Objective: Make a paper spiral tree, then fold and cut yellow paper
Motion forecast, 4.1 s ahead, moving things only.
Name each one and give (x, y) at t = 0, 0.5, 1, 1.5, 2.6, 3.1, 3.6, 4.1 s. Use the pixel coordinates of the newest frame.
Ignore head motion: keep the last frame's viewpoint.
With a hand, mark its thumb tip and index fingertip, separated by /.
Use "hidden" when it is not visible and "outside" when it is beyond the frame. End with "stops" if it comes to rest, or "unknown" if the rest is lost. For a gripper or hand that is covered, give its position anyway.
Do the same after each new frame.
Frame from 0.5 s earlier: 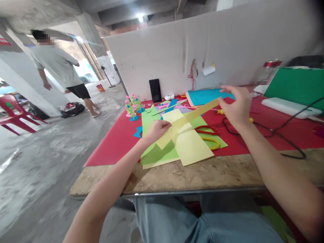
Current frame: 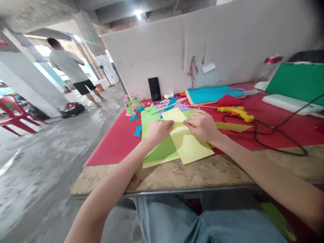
long folded yellow paper strip: (208, 126) (202, 127) (201, 132) (196, 128) (201, 132) (200, 128) (206, 131) (197, 120)
left hand: (171, 125)/(172, 126) (159, 115)/(161, 113) (178, 128)/(180, 128) (160, 119)/(162, 118) (178, 126)/(179, 126) (155, 114)/(156, 110) (178, 127)/(177, 126) (169, 119)/(169, 119)
right hand: (186, 123)/(185, 126) (189, 121)/(188, 125) (182, 128)/(184, 131) (187, 124)/(187, 129) (185, 126)/(187, 130) (190, 122)/(190, 126) (185, 123)/(183, 122) (195, 113)/(194, 114)

